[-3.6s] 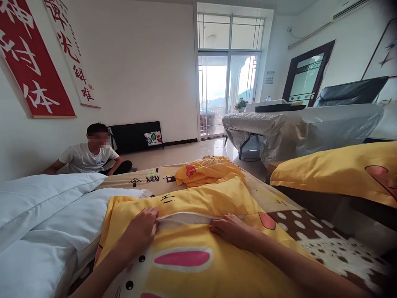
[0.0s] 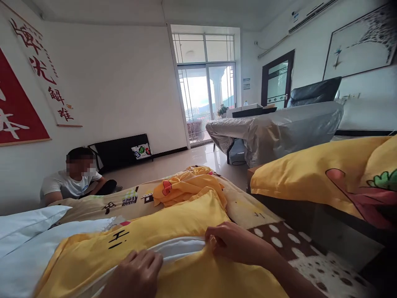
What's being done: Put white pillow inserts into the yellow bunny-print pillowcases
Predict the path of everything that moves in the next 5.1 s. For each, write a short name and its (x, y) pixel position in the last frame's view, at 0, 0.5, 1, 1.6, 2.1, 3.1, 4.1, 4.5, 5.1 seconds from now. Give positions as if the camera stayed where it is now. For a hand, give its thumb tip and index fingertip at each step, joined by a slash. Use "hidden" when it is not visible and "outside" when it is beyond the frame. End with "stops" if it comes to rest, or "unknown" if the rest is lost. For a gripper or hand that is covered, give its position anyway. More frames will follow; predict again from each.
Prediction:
yellow bunny-print pillowcase with white insert: (167, 257) (163, 246) (161, 245) (166, 243) (164, 241) (163, 244) (162, 244) (157, 249) (164, 254)
left hand: (145, 270)/(158, 270) (196, 257)/(205, 256) (201, 252)/(203, 262) (208, 273)/(204, 267) (184, 254)/(184, 275) (215, 241)/(218, 248) (195, 244)/(196, 258) (194, 238)/(195, 243) (172, 248)/(173, 258)
right hand: (220, 246)/(207, 245) (218, 242)/(220, 246) (221, 242)/(220, 247) (222, 243)/(222, 253) (223, 244)/(218, 247) (224, 243)/(224, 254) (220, 240)/(222, 250) (204, 245)/(201, 248) (200, 248)/(204, 258)

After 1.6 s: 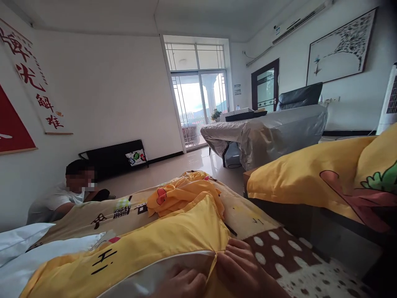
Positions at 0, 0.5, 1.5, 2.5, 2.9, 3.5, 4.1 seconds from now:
yellow bunny-print pillowcase with white insert: (158, 263) (156, 261) (155, 265) (153, 266) (148, 272) (156, 277) (142, 289)
left hand: (206, 296)/(202, 289) (179, 277)/outside (213, 257)/(217, 266) (190, 262)/(192, 279) (189, 255)/(191, 260) (164, 269)/(166, 281) (157, 284)/(163, 278)
right hand: (220, 260)/(221, 271) (221, 261)/(216, 265) (222, 259)/(223, 274) (218, 256)/(220, 268) (200, 262)/(198, 267) (196, 267)/(202, 278) (179, 276)/(176, 284)

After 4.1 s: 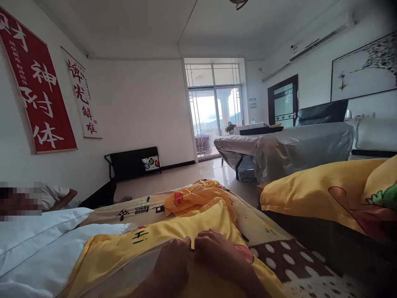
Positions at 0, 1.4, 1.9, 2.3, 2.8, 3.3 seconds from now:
yellow bunny-print pillowcase with white insert: (174, 257) (159, 258) (158, 262) (159, 265) (163, 281) (163, 279)
left hand: (185, 255)/(188, 254) (139, 273)/(143, 285) (136, 281)/(141, 292) (133, 280)/(140, 288) (100, 283)/(104, 296) (86, 292)/outside
right hand: (201, 253)/(198, 259) (156, 275)/(155, 275) (152, 275)/(155, 285) (150, 275)/(153, 286) outside outside

